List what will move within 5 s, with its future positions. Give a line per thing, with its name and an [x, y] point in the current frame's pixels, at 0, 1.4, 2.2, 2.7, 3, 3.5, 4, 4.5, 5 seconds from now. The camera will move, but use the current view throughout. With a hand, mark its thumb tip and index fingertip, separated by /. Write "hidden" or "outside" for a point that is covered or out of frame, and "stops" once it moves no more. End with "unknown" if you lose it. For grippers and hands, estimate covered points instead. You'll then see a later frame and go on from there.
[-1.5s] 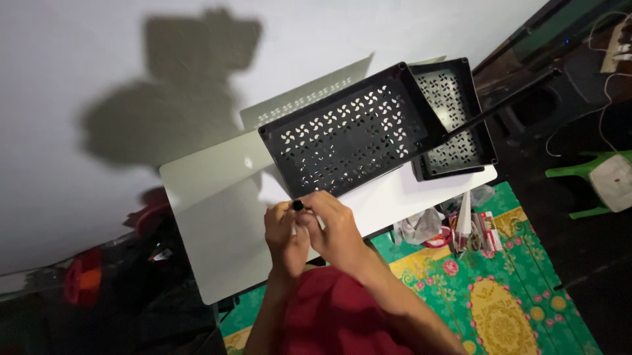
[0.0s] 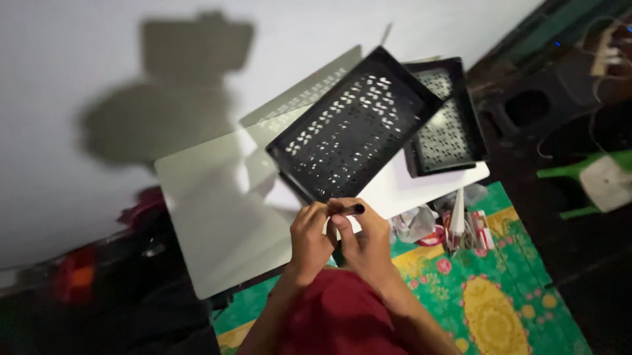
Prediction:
black tube pole: [348, 210] [337, 217] [329, 223] [329, 222] [329, 219] [333, 220] [330, 225] [330, 227] [336, 227]
right hand: [337, 214]/[336, 205] [331, 221]/[340, 206] [335, 225]/[342, 213] [338, 226]/[342, 212] [335, 224]/[342, 210] [333, 223]/[342, 210] [332, 226]/[343, 209] [332, 224]/[341, 211] [338, 224]/[347, 215]

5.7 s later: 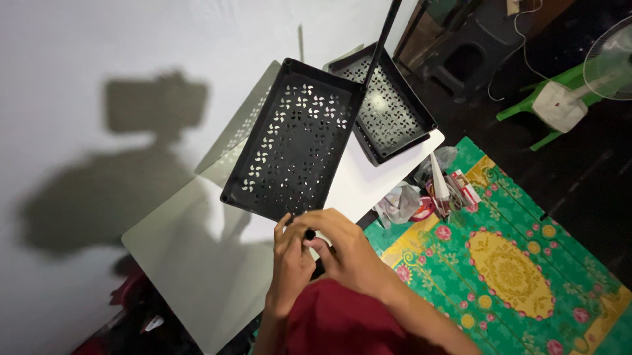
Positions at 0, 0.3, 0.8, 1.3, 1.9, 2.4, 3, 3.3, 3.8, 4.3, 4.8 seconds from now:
black tube pole: [310, 235] [310, 235] [303, 237] [302, 240] [302, 241] [303, 241] [304, 241] [307, 242] [310, 246] stops
left hand: [304, 237]/[308, 223] [318, 236]/[306, 223] [312, 240]/[316, 231] [312, 236]/[318, 226] [303, 240]/[309, 231] [304, 237]/[309, 229] [306, 240]/[310, 230] [319, 236]/[315, 233] [314, 237]/[308, 226] [318, 239]/[316, 231] [312, 240]/[310, 235]
right hand: [313, 243]/[306, 223] [310, 236]/[313, 222] [306, 236]/[315, 226] [310, 243]/[311, 232] [308, 241]/[315, 231] [309, 243]/[308, 230] [312, 243]/[308, 230] [310, 244]/[311, 226] [309, 245]/[316, 233] [316, 244]/[320, 233] [338, 242]/[304, 252]

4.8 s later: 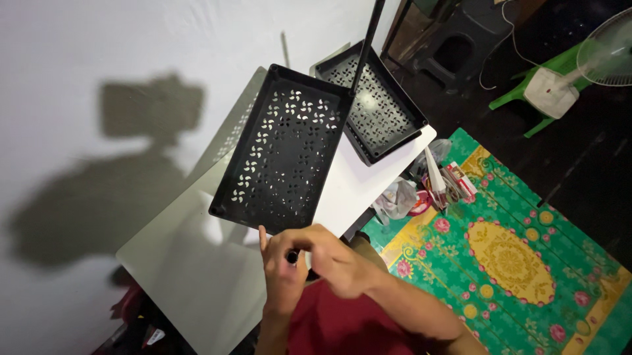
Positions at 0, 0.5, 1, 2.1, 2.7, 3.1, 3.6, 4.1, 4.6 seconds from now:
black tube pole: [292, 256] [295, 255] [293, 259] [298, 264] [319, 253] [311, 241] [306, 243] [297, 249] [295, 246]
left hand: [301, 245]/[298, 240] [315, 251]/[304, 241] [315, 255]/[309, 250] [308, 248]/[304, 249] [310, 243]/[307, 239] [305, 241]/[306, 236] stops
right hand: [314, 254]/[285, 263] [305, 260]/[289, 261] [288, 265]/[280, 260] [290, 256]/[282, 252] [301, 257]/[291, 246] [305, 249]/[293, 244] [310, 247]/[298, 234] stops

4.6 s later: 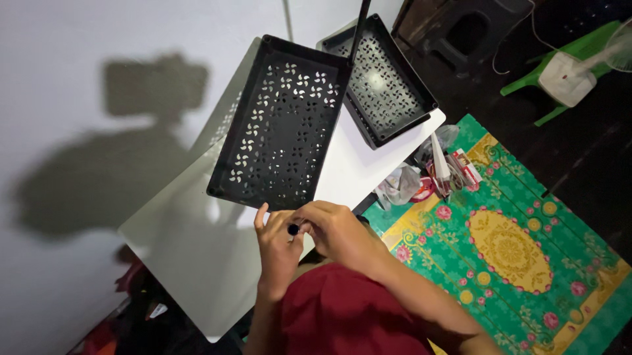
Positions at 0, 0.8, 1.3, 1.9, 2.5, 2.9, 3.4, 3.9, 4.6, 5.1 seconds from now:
black plastic tray rack: [280, 124] [279, 124] [284, 124] [284, 117] [290, 117] [294, 118] [300, 122] [291, 125] [297, 124] [307, 122]
black tube pole: [293, 229] [292, 228] [296, 227] [290, 228] [270, 242] [262, 238] [259, 239] [248, 243] [257, 243] [270, 238]
left hand: [303, 225]/[303, 217] [307, 221]/[306, 220] [305, 221]/[304, 215] [311, 225]/[308, 220] [309, 217]/[302, 212] [312, 218]/[302, 214] [301, 213]/[289, 202] [274, 223]/[255, 212] [297, 221]/[280, 209] [281, 241]/[255, 210]
right hand: [307, 227]/[297, 218] [298, 223]/[302, 213] [301, 224]/[302, 212] [304, 222]/[308, 211] [298, 231]/[297, 219] [304, 226]/[296, 217] [304, 235]/[294, 218] [290, 234]/[297, 219] [294, 237]/[285, 215] [292, 237]/[294, 223]

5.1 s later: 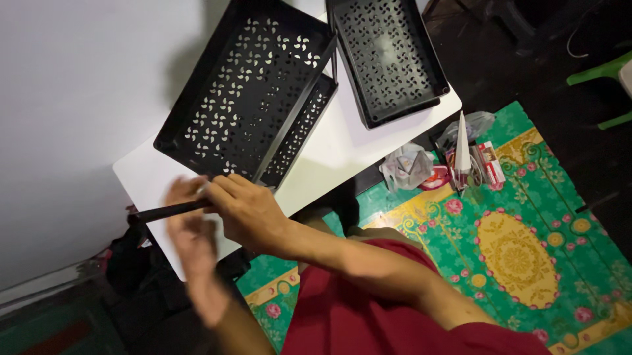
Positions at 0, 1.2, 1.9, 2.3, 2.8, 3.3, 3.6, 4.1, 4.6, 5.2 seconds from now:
black plastic tray rack: [247, 92] [242, 86] [236, 87] [233, 86] [237, 86] [233, 86] [240, 85] [239, 85] [216, 95] [216, 90]
black tube pole: [178, 208] [186, 214] [197, 194] [202, 193] [213, 193] [200, 199] [212, 192] [206, 204] [221, 201] [159, 219]
left hand: [204, 211]/[184, 175] [228, 201]/[215, 197] [225, 197]/[221, 183] [230, 201]/[233, 197] [241, 189]/[240, 183] [234, 204]/[218, 182] [232, 201]/[237, 197] [232, 200]/[221, 189] [246, 190]/[241, 188] [247, 206]/[249, 197]
right hand: [207, 211]/[208, 199] [237, 197]/[238, 185] [230, 195]/[242, 191] [236, 198]/[240, 187] [240, 198]/[242, 191] [236, 199]/[243, 196] [245, 196]/[244, 179] [243, 199]/[245, 193] [235, 198]/[234, 179] [128, 234]/[164, 213]

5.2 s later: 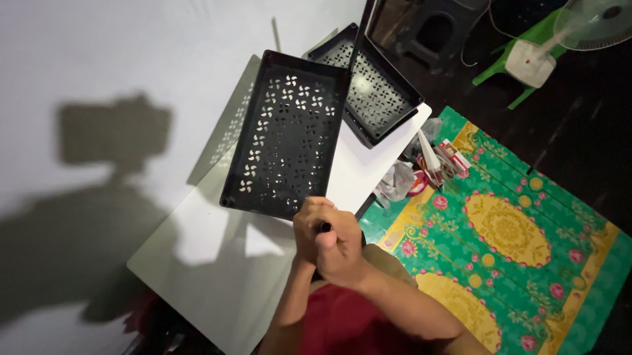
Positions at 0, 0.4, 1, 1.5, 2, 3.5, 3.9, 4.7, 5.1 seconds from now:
black tube pole: [324, 227] [325, 222] [324, 234] [304, 243] [299, 241] [292, 249] [292, 243] [291, 242] [296, 239]
left hand: [342, 221]/[334, 217] [340, 218]/[335, 210] [338, 231]/[334, 216] [325, 232]/[320, 214] [310, 242]/[316, 229] [307, 233]/[313, 222] [312, 231]/[317, 221] [317, 239]/[322, 229] [327, 246]/[326, 232]
right hand: [324, 235]/[309, 231] [324, 229]/[312, 229] [328, 240]/[313, 224] [324, 252]/[306, 234] [305, 246]/[294, 231] [295, 252]/[303, 235] [297, 249]/[301, 234] [299, 251]/[296, 231] [301, 244]/[299, 225]

